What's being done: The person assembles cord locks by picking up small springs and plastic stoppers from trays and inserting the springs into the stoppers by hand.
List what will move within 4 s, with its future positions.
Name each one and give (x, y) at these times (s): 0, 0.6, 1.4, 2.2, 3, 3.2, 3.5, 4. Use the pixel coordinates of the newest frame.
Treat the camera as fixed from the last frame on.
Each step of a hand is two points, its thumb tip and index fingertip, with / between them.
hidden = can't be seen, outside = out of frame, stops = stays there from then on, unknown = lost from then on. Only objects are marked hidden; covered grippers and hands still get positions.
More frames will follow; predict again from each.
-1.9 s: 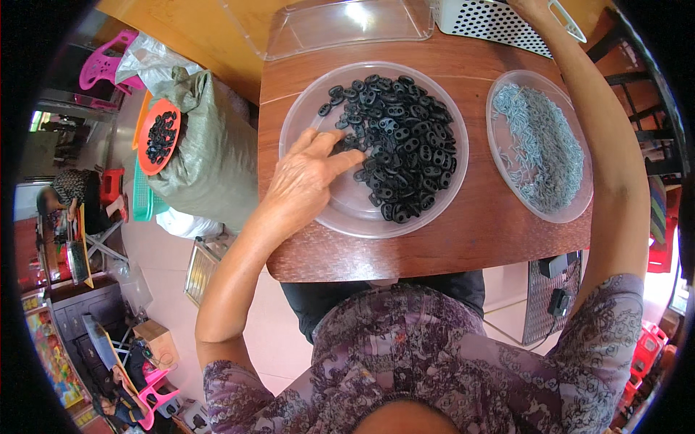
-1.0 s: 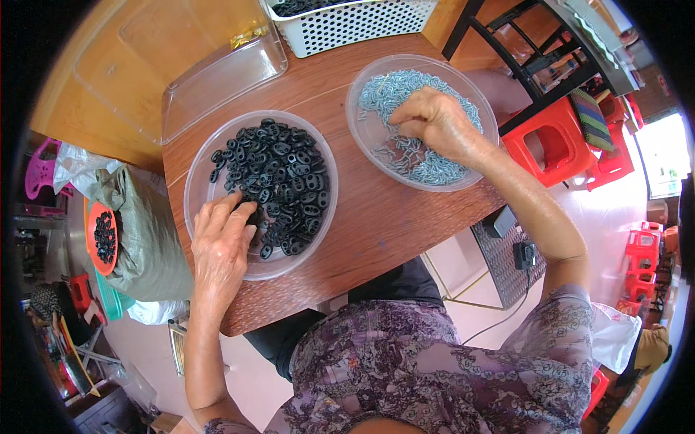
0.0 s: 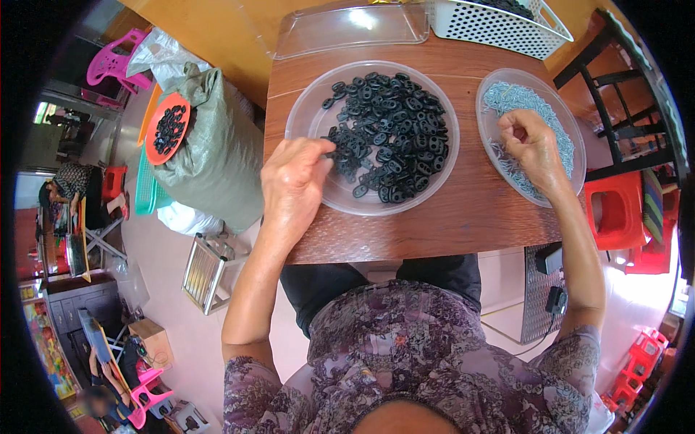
left hand: (325, 163)/(327, 149) (348, 172)/(351, 161) (353, 172)/(351, 166) (367, 166)/(371, 161) (357, 163)/(359, 157) (357, 168)/(356, 158) stops
right hand: (507, 134)/(507, 126) (486, 160)/(484, 150) (432, 187)/(430, 179) (379, 166)/(380, 158) (378, 171)/(377, 164) (376, 174)/(376, 163) (377, 175)/(373, 164) (376, 178)/(378, 175)

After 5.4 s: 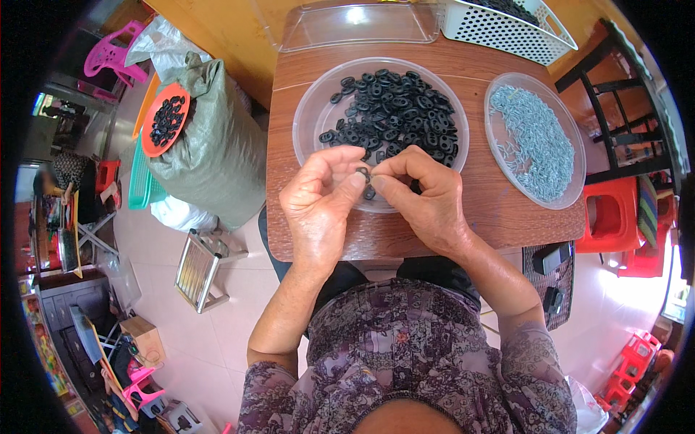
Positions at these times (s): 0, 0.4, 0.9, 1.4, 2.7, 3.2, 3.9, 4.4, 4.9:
black plastic cord lock plunger: (364, 174) (363, 176) (364, 179) (356, 151) (331, 160) (345, 155) (349, 163) stops
small metal spring: (370, 175) (369, 178) (370, 181) hidden (338, 164) (353, 157) (356, 162) (356, 166) hidden
left hand: (362, 177)/(358, 151) (361, 179)/(361, 154) (358, 182)/(361, 164) (356, 158)/(352, 136) (330, 161)/(323, 142) (341, 156)/(335, 141) (343, 162)/(340, 149) (346, 172)/(340, 157) (349, 174)/(341, 158)
right hand: (380, 182)/(382, 179) (380, 184)/(381, 180) (381, 186)/(381, 181) (372, 155)/(384, 159) (370, 178)/(371, 164) (371, 165)/(363, 152) (372, 154)/(364, 149) (376, 154)/(366, 152) (375, 149)/(367, 146)

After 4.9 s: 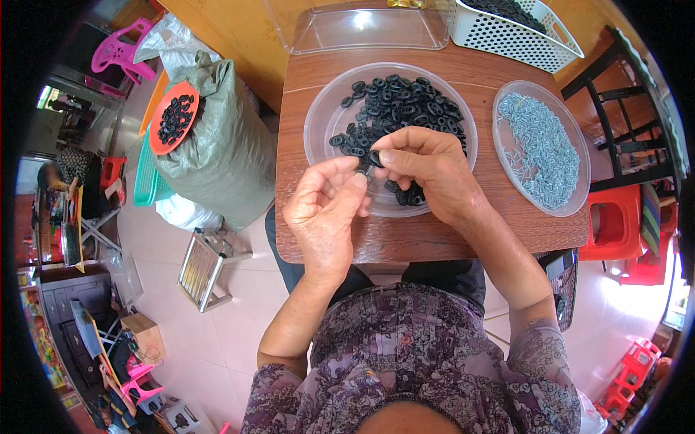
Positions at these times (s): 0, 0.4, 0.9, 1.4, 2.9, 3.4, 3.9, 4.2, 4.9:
black plastic cord lock plunger: (362, 171) (361, 172) (360, 171) (366, 175) (366, 182) (364, 185) (367, 189) (365, 192) (368, 187)
black oval cord lock housing: (376, 158) (372, 162) (369, 165) (369, 166) (370, 172) (368, 176) (371, 181) stops
left hand: (360, 177)/(352, 162) (358, 177)/(351, 161) (359, 178)/(349, 160) (362, 175)/(352, 160) (364, 183)/(360, 157) (363, 189)/(358, 161) (367, 193)/(359, 165) (367, 198)/(353, 171) (365, 193)/(358, 174)
right hand: (386, 154)/(378, 150) (383, 157)/(377, 154) (380, 164)/(373, 157) (382, 178)/(378, 160) (381, 191)/(378, 165) (381, 196)/(379, 168) (384, 197)/(381, 170) (378, 203)/(378, 173) (379, 203)/(382, 175)

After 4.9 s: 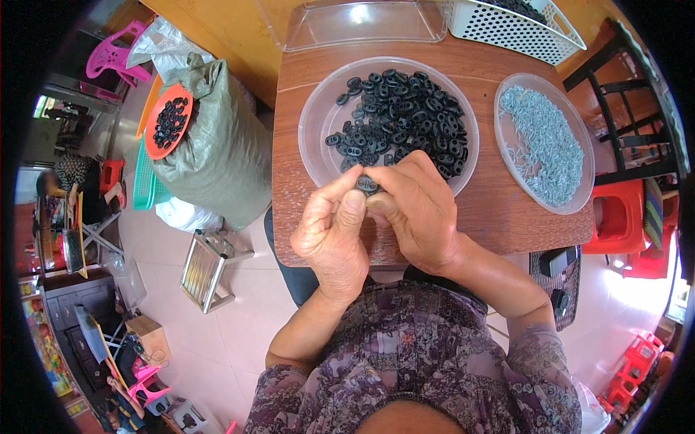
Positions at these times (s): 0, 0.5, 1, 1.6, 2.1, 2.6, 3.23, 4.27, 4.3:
black plastic cord lock plunger: (365, 190) (370, 199) (399, 191) hidden hidden hidden hidden hidden hidden
black oval cord lock housing: (367, 184) (372, 196) (401, 188) hidden hidden hidden hidden hidden hidden
black plastic cord lock plunger: hidden hidden hidden hidden hidden (390, 171) (400, 191) (389, 188) (389, 188)
left hand: (362, 196)/(355, 177) (360, 208)/(352, 184) (390, 197)/(388, 177) (345, 123)/(352, 115) (343, 120)/(351, 105) (390, 165)/(391, 148) (400, 198)/(400, 179) (388, 182)/(388, 173) (388, 182)/(388, 173)
right hand: (378, 206)/(380, 178) (379, 202)/(379, 176) (404, 198)/(405, 179) outside (516, 19)/(505, 8) (404, 170)/(396, 158) (422, 188)/(432, 183) (503, 125)/(499, 118) (504, 126)/(500, 119)

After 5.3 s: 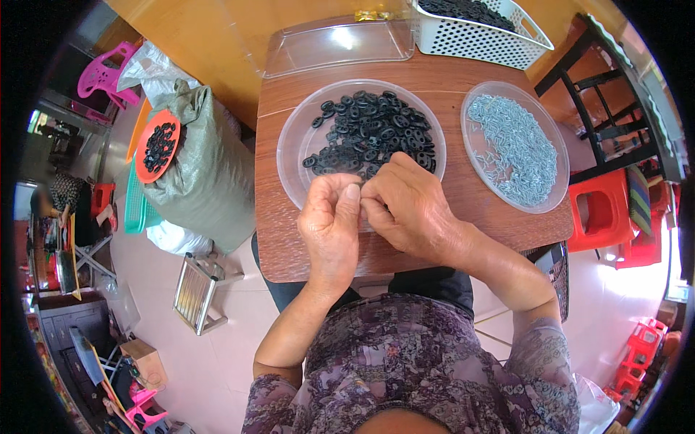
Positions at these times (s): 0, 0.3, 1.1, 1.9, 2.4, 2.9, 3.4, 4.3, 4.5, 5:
black plastic cord lock plunger: (356, 192) (354, 188) (349, 196) (352, 199) (354, 202) (344, 205) (313, 198) (299, 198) (299, 194) (317, 193)
small metal spring: hidden hidden (359, 196) (359, 197) (345, 198) (332, 199) (319, 200) (306, 199) (311, 196) (324, 191)
black oval cord lock housing: hidden hidden hidden hidden hidden hidden hidden (316, 186) (327, 196) (345, 192)
left hand: (358, 187)/(357, 183) (356, 190)/(355, 184) (344, 196)/(347, 190) unknown
right hand: (373, 198)/(379, 198) (376, 203)/(370, 198) (371, 197)/(370, 195) (371, 196)/(367, 196) (367, 201)/(368, 200) (358, 211)/(359, 206) (342, 173)/(340, 161) (332, 181)/(325, 171) (340, 196)/(334, 187) (351, 194)/(347, 186)

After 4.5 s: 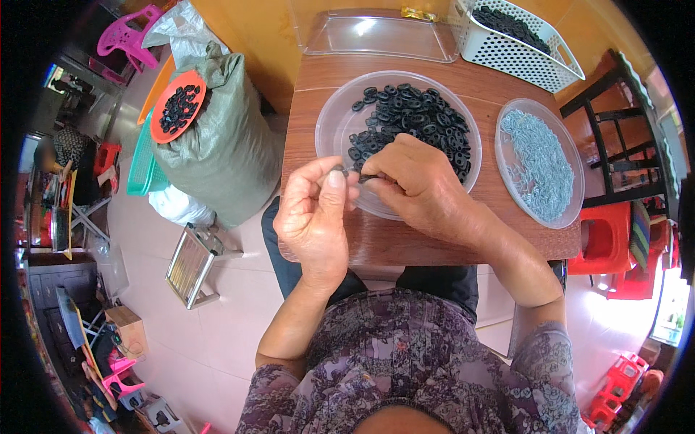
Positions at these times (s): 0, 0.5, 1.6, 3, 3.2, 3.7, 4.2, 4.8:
black plastic cord lock plunger: (340, 171) (359, 173) (376, 187) (377, 187) (380, 187) (384, 187) (386, 190) (388, 194)
small metal spring: (351, 176) (366, 172) hidden hidden hidden hidden hidden hidden
black oval cord lock housing: (367, 178) (388, 177) (391, 178) (380, 180) (384, 180) (389, 183) (389, 181) (390, 187)
left hand: (334, 174)/(332, 160) (355, 174)/(356, 162) (371, 190)/(370, 172) (375, 190)/(371, 169) (378, 190)/(376, 168) (381, 186)/(379, 168) (377, 187)/(378, 167) (381, 195)/(378, 174)
right hand: (379, 180)/(376, 171) (393, 180)/(390, 171) (398, 174)/(388, 168) (395, 185)/(389, 174) (397, 189)/(395, 173) (400, 197)/(398, 176) (397, 203)/(399, 173) (397, 206)/(401, 176)

